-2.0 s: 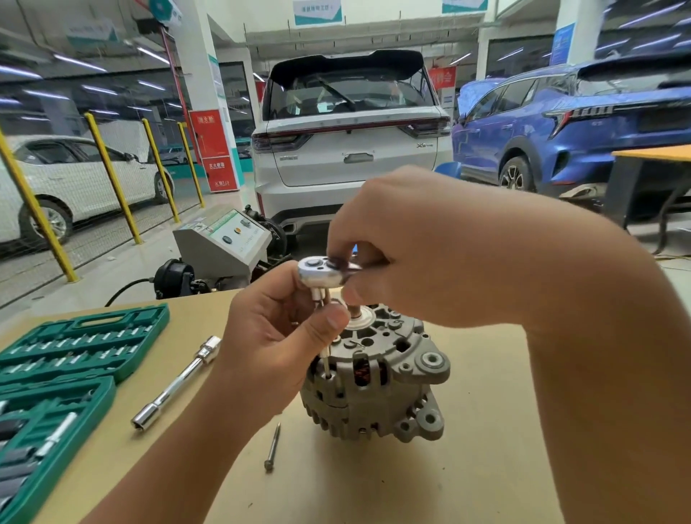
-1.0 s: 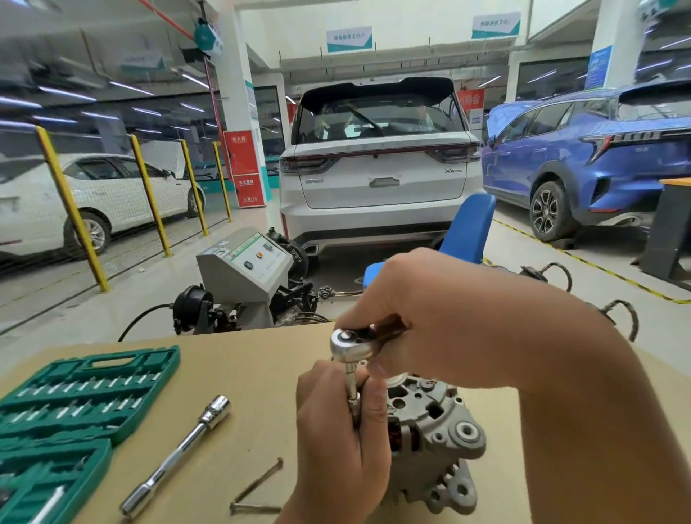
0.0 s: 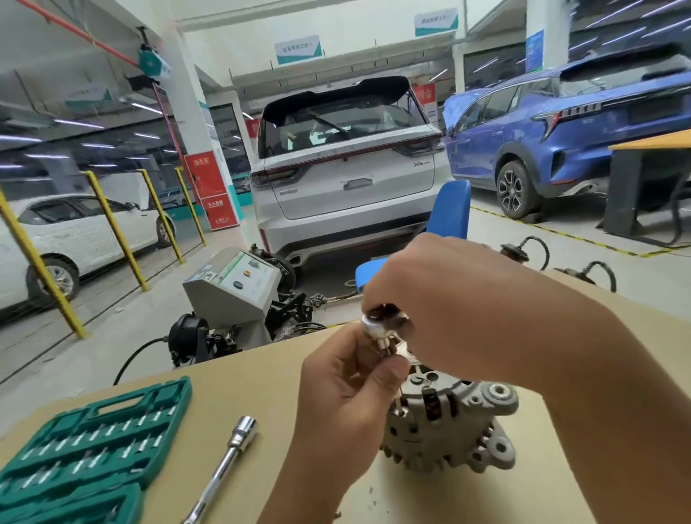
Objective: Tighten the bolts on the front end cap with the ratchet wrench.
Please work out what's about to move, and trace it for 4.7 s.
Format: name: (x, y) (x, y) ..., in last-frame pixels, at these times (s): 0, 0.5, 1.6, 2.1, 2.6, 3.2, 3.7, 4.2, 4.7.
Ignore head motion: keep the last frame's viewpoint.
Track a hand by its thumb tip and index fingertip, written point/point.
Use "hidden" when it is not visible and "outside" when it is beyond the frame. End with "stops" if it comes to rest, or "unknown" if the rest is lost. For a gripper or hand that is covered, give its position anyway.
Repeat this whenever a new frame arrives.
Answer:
chrome ratchet wrench with socket bit: (382, 324) (401, 322) (375, 314) (373, 321) (384, 323) (386, 322) (387, 322) (379, 321) (378, 326)
left hand: (407, 361)/(405, 356) (424, 359)/(412, 343) (401, 352)/(403, 340) (400, 360)/(400, 337) (405, 349)/(408, 340) (405, 357)/(405, 343) (416, 362)/(401, 338) (408, 361)/(401, 341) (406, 366)/(407, 357)
right hand: (392, 321)/(381, 318) (411, 340)/(401, 329) (398, 307)/(377, 311) (367, 336)/(372, 310) (372, 339)/(406, 324) (406, 314)/(404, 323) (400, 321)/(389, 319) (407, 308)/(381, 315) (395, 322)/(405, 319)

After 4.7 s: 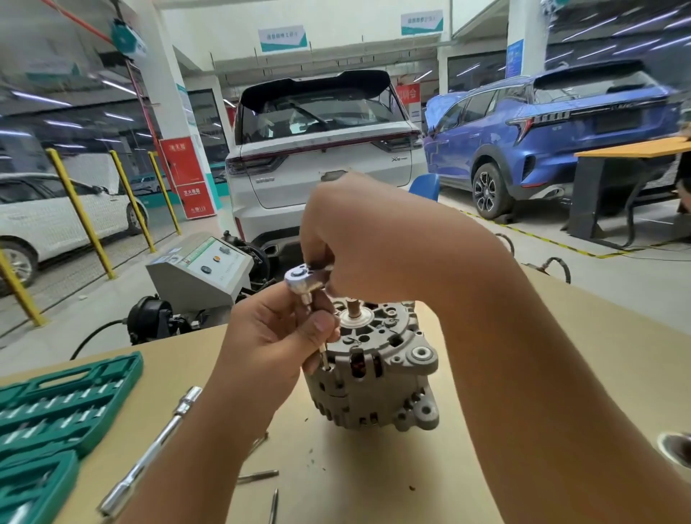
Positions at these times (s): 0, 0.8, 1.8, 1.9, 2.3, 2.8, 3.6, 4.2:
left hand: (331, 319)/(335, 312) (330, 307)/(328, 293) (333, 305)/(334, 290) (330, 304)/(332, 288) (329, 305)/(329, 299) (322, 311)/(333, 302) (329, 314)/(330, 301) (314, 306)/(328, 295)
right hand: (326, 280)/(328, 272) (330, 276)/(325, 269) (325, 283)/(323, 280) (322, 280)/(312, 274) (332, 267)/(303, 274) (317, 294)/(305, 283) (330, 291)/(301, 266) (331, 270)/(311, 273)

